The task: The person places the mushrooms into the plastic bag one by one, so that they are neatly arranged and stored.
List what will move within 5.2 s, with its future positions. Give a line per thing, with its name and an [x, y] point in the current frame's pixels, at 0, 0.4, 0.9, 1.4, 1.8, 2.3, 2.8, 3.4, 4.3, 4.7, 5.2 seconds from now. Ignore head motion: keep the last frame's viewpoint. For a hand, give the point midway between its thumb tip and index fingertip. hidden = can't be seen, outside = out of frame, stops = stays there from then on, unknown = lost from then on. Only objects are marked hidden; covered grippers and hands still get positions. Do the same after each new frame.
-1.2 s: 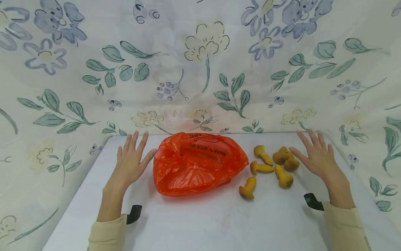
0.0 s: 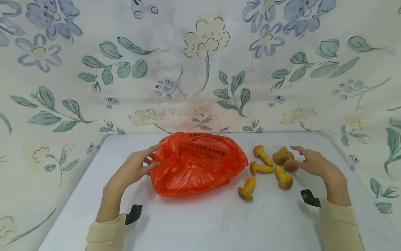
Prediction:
yellow mushroom with brown cap: [291, 163] [291, 163] [290, 163] [291, 162] [292, 162] [296, 161] [298, 156] [298, 151] [289, 149] [286, 147] [280, 146]
right hand: [277, 154] [274, 158] [274, 161] [275, 161] [276, 162] [278, 161] [282, 158] [280, 155] [272, 154] [270, 153] [264, 152]

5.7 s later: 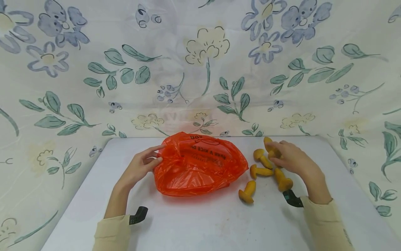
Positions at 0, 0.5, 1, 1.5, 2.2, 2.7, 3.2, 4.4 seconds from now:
yellow mushroom with brown cap: [272, 148] [262, 143] [252, 140] [240, 140] [228, 142] [220, 145] [214, 148] [200, 156]
right hand: [256, 153] [249, 149] [238, 146] [226, 145] [215, 147] [208, 150] [202, 154] [188, 159]

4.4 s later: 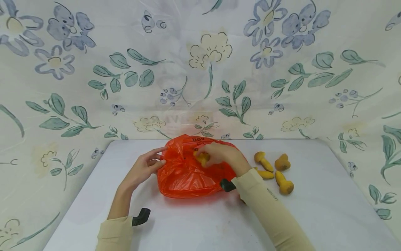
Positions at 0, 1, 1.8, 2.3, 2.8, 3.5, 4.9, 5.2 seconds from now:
right hand: [190, 161] [185, 164] [186, 162] [187, 159] [190, 158] [205, 157] [233, 156] [236, 157]

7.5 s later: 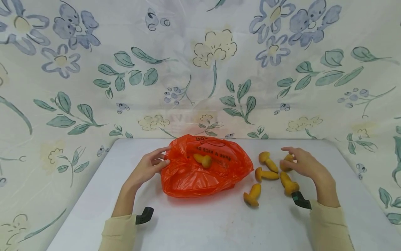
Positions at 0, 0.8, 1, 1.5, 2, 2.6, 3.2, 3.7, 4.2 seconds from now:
yellow mushroom with brown cap: [287, 163] [287, 163] [287, 164] [288, 164] [289, 164] [290, 163] [290, 160] [293, 156] [291, 154]
right hand: [269, 156] [273, 161] [272, 162] [271, 163] [271, 165] [272, 164] [274, 162] [276, 158] [273, 157]

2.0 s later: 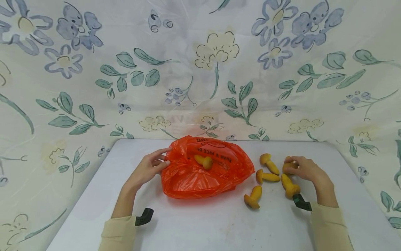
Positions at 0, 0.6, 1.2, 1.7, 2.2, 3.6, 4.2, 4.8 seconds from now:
yellow mushroom with brown cap: [290, 166] [291, 165] [292, 162] [294, 158] [293, 156] [271, 150] [261, 145] [247, 146]
right hand: [272, 167] [273, 166] [275, 164] [277, 160] [274, 158] [255, 153] [246, 150] [233, 151]

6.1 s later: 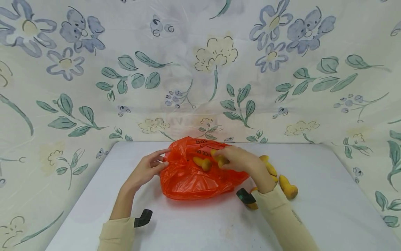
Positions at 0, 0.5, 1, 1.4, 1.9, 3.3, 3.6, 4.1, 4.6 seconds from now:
right hand: [206, 162] [202, 163] [202, 163] [202, 163] [204, 165] [204, 163] [204, 161] [205, 161] [215, 157]

